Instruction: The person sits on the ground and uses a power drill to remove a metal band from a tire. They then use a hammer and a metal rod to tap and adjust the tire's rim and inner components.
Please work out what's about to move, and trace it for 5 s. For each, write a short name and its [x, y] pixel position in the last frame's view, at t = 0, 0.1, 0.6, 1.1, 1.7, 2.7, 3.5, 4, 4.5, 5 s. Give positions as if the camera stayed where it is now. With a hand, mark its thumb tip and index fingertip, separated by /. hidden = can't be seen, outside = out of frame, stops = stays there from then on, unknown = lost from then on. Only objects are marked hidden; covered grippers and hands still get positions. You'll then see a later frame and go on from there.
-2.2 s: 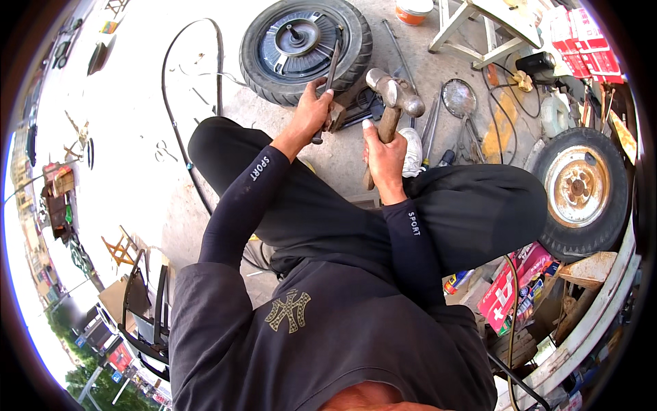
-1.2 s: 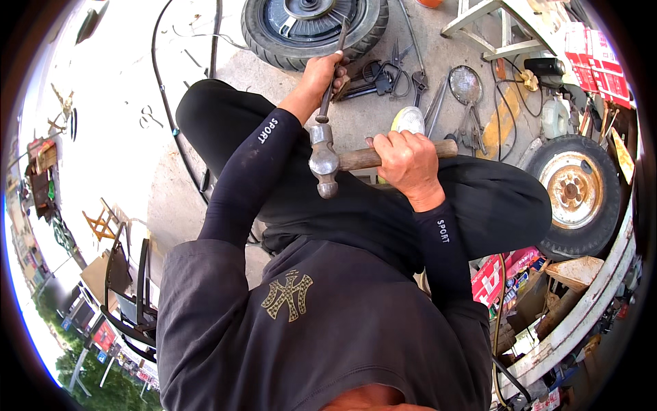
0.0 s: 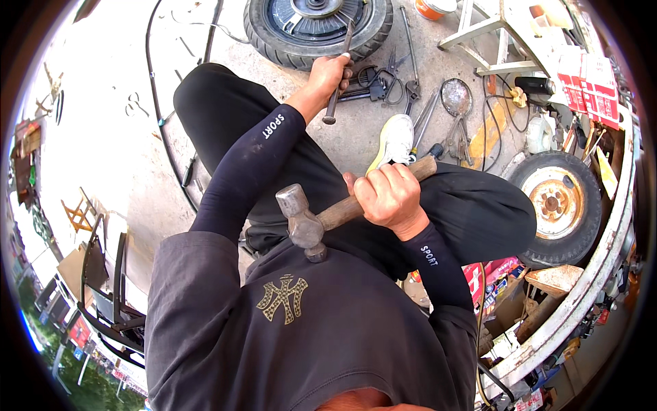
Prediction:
ball-peen hammer with wooden handle: [344, 211] [365, 165] [353, 188] [362, 180] [349, 209] [364, 200] [384, 157] [363, 179] [380, 161] [380, 161]
long metal chisel rod: [340, 72] [341, 72] [344, 70] [346, 69] [348, 67] [350, 68] [353, 65] stops
left hand: [349, 55]/[353, 65] [350, 55]/[354, 65] [350, 54]/[354, 65] [353, 55]/[357, 65] [354, 51]/[358, 61] [357, 52]/[360, 61] [360, 51]/[363, 61] [361, 43]/[364, 52] [362, 50]/[365, 59] [362, 50]/[365, 59]
right hand: [352, 175]/[372, 192] [374, 156]/[386, 168] [364, 167]/[378, 181] [373, 160]/[384, 172] [359, 176]/[376, 188] [371, 169]/[386, 181] [394, 146]/[402, 157] [376, 161]/[388, 172] [396, 146]/[402, 156] [395, 145]/[404, 154]

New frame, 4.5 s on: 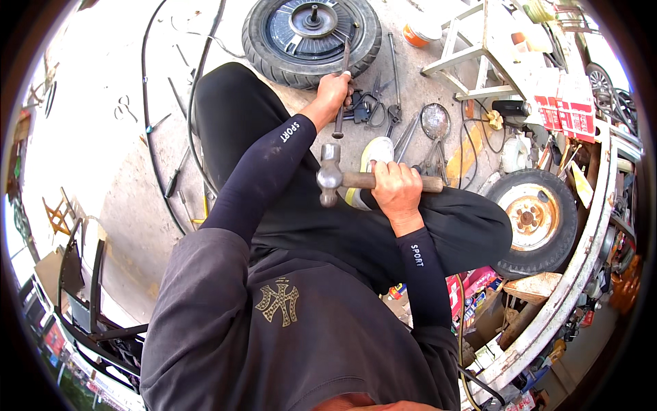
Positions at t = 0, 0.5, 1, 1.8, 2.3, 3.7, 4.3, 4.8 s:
ball-peen hammer with wooden handle: [363, 180] [364, 180] [373, 171] [470, 86] [412, 79] [406, 202] [531, 91] hidden
long metal chisel rod: [343, 87] [344, 87] [346, 85] [345, 87] [351, 97] [353, 103] [265, 49] [206, 25]
left hand: [350, 74]/[351, 84] [350, 74]/[351, 83] [352, 72]/[353, 82] [351, 70]/[352, 80] [355, 87]/[357, 98] [361, 98]/[352, 109] [583, 49]/[559, 26] [217, 23]/[204, 28]
right hand: [379, 166]/[384, 176] [378, 165]/[386, 173] [382, 162]/[389, 172] [490, 95]/[497, 89] [404, 95]/[413, 105] [403, 208]/[412, 209] [532, 45]/[529, 35] [432, 187]/[439, 187]

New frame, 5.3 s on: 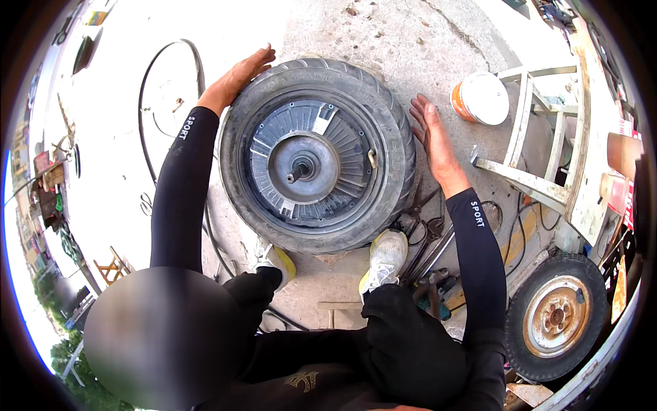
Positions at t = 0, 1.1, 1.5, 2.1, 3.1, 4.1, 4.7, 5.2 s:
scooter wheel with hub motor: [316, 156] [349, 198] [353, 211] stops
large metal scissors: [414, 211] [414, 211] [414, 211] [430, 212] [429, 265] [438, 259] stops
round shallow metal tray: [490, 217] [490, 217] [490, 217] [490, 217] [490, 217] [485, 222] [482, 221] [493, 248]
left hand: [266, 54]/[270, 59] [384, 108]/[385, 104] [301, 98]/[293, 65] [191, 286]/[177, 255] [198, 271]/[190, 239] [200, 279]/[195, 251] [334, 306]/[338, 281] [335, 314]/[335, 287]
right hand: [429, 103]/[414, 99] [447, 168]/[450, 163] [475, 281]/[492, 274] [413, 213]/[418, 206] [426, 262]/[437, 252] [477, 234]/[492, 231] [482, 233]/[486, 235] [509, 250]/[512, 245]

